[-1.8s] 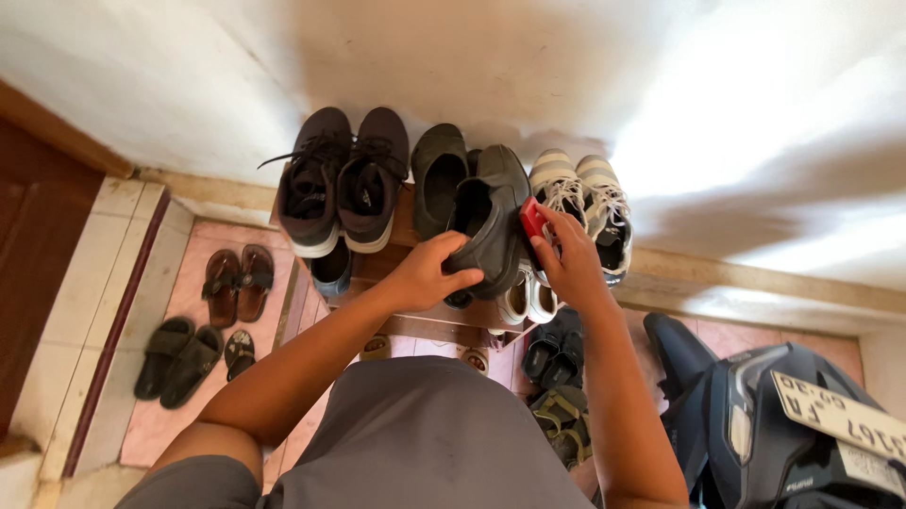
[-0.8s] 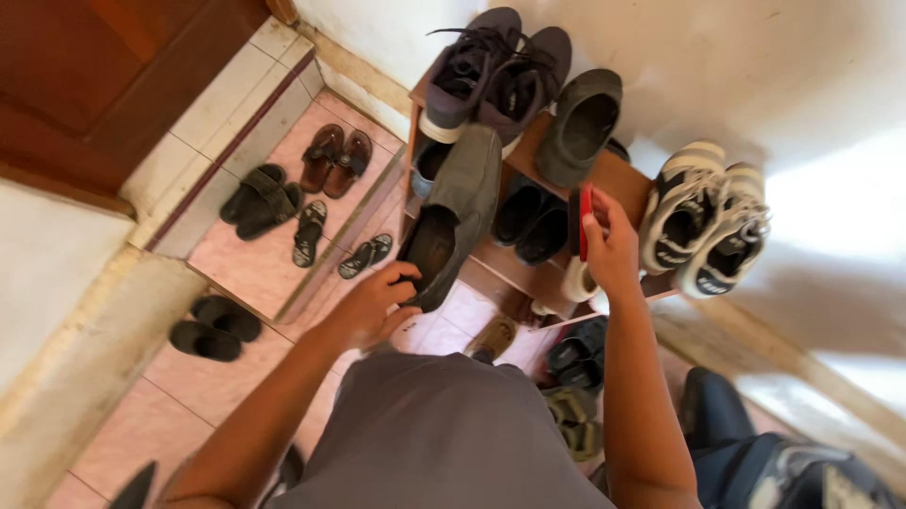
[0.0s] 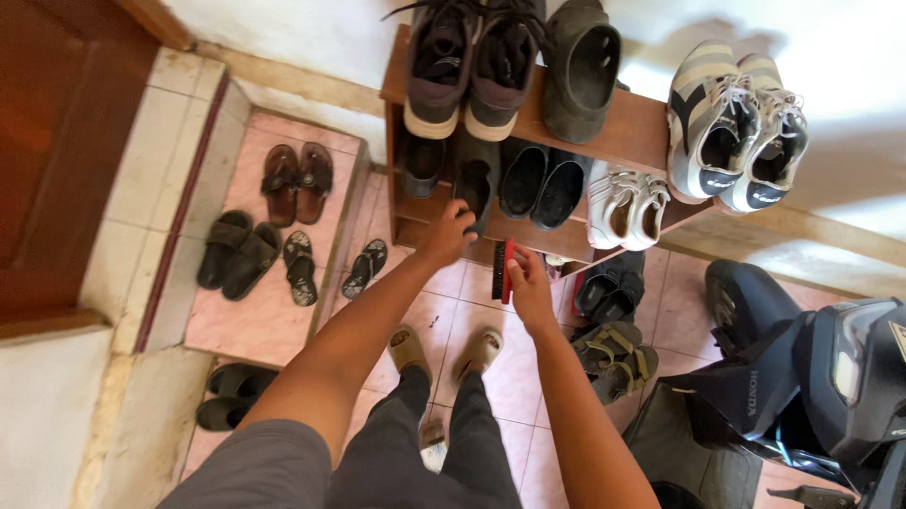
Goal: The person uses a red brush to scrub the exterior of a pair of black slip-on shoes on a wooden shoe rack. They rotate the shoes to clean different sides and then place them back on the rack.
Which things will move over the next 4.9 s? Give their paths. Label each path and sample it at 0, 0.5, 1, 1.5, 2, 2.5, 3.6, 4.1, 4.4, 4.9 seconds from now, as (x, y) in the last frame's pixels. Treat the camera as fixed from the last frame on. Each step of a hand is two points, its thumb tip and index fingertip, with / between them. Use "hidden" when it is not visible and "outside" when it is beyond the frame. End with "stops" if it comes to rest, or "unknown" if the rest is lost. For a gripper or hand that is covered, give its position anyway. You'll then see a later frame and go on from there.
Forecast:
red shoe brush: (503, 270) (484, 242) (471, 222) (498, 247) (573, 129) (581, 127) (579, 170) (581, 181) (548, 241) (614, 342)
dark rubber clog: (632, 95) (632, 95) (632, 95) (632, 95) (603, 92) (595, 95) (657, 109) (645, 126) (664, 136) (664, 136)
left hand: (473, 237)/(472, 223) (451, 229)/(446, 188) (433, 217)/(445, 190) (507, 249)/(501, 231) (589, 137)/(555, 112) (597, 132)/(564, 118) (571, 190)/(570, 147) (571, 204)/(568, 165) (550, 260)/(531, 229) (619, 386)/(596, 325)
right hand: (511, 261)/(513, 245) (495, 234)/(492, 226) (484, 217)/(479, 209) (514, 237)/(511, 222) (606, 107)/(616, 96) (582, 121)/(579, 87) (589, 197)/(620, 172) (584, 205)/(615, 167) (571, 261)/(575, 239) (633, 344)/(614, 318)

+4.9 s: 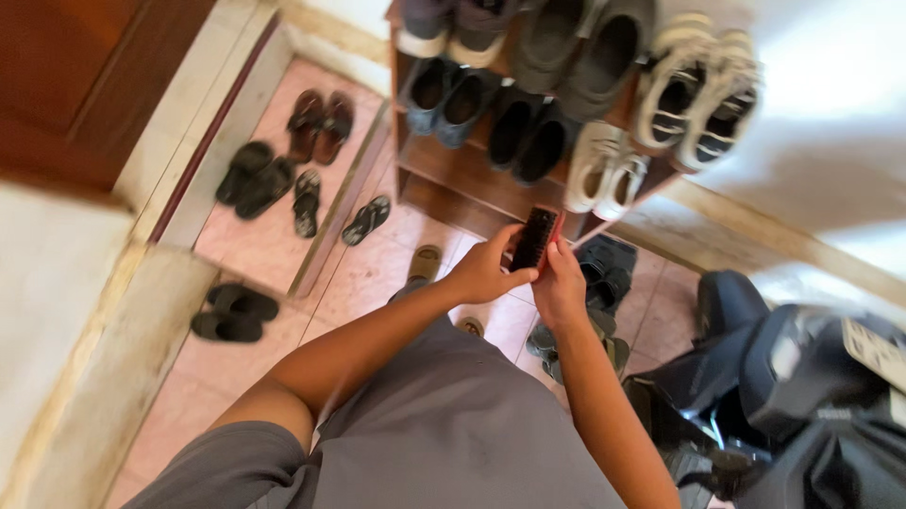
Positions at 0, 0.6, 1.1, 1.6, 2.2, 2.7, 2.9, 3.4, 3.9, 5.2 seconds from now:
red shoe brush: (537, 240) (625, 334) (586, 288) (602, 164) (580, 190) (503, 277) (507, 201) outside (524, 25) outside
black slide sandal (left foot): (592, 269) (592, 269) (592, 269) (592, 269) (581, 177) (530, 278) (540, 203) outside (543, 68) outside
black slide sandal (right foot): (613, 283) (613, 283) (613, 283) (613, 283) (656, 191) (606, 312) (655, 250) (641, 82) (599, 119) (605, 113)
left hand: (532, 277)/(523, 225) (613, 350)/(619, 317) (588, 308)/(594, 289) (620, 184)/(616, 174) (593, 212)/(587, 174) (515, 293)/(527, 273) (518, 218)/(525, 187) outside (545, 28)/(544, 16) (569, 19)/outside
right hand: (553, 243)/(542, 222) (641, 345)/(627, 321) (590, 310)/(578, 298) (656, 216)/(647, 209) (664, 207)/(683, 195) (622, 308)/(655, 296) (653, 240)/(701, 227) (640, 70)/(703, 39) (621, 74)/(655, 68) (573, 72)/(575, 54)

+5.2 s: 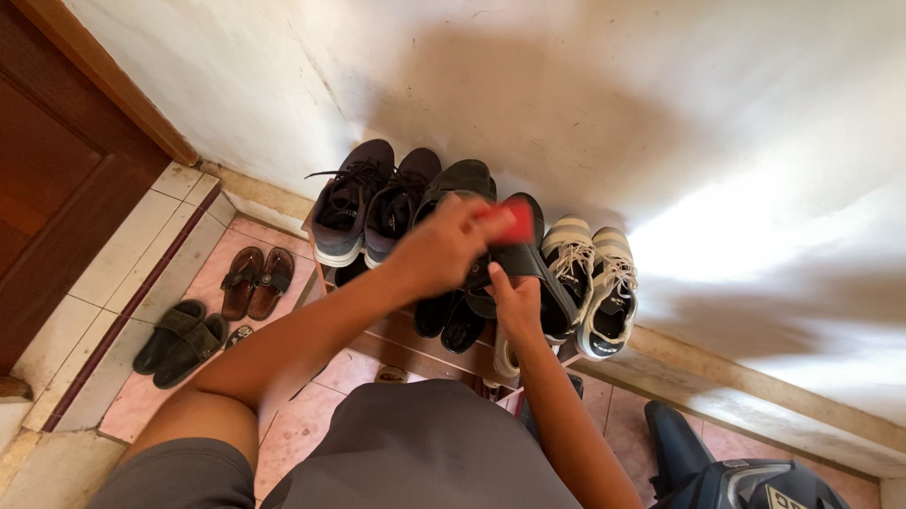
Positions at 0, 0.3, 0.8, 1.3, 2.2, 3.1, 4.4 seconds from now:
red shoe brush: (505, 222) (492, 213) (501, 226) (451, 211) (461, 211) (456, 233) (443, 227)
black slide sandal (right foot): (532, 266) (531, 274) (513, 257) (506, 263) (498, 250) (503, 254) (481, 273)
left hand: (480, 245)/(504, 220) (475, 235)/(497, 203) (481, 243)/(508, 217) (441, 240)/(451, 203) (452, 230)/(466, 206) (452, 260)/(460, 223) (439, 254)/(444, 220)
right hand: (493, 266)/(493, 249) (502, 270)/(508, 254) (508, 275)/(514, 252) (541, 272)/(524, 259) (518, 271)/(519, 257) (528, 249)/(529, 232) (513, 271)/(512, 260)

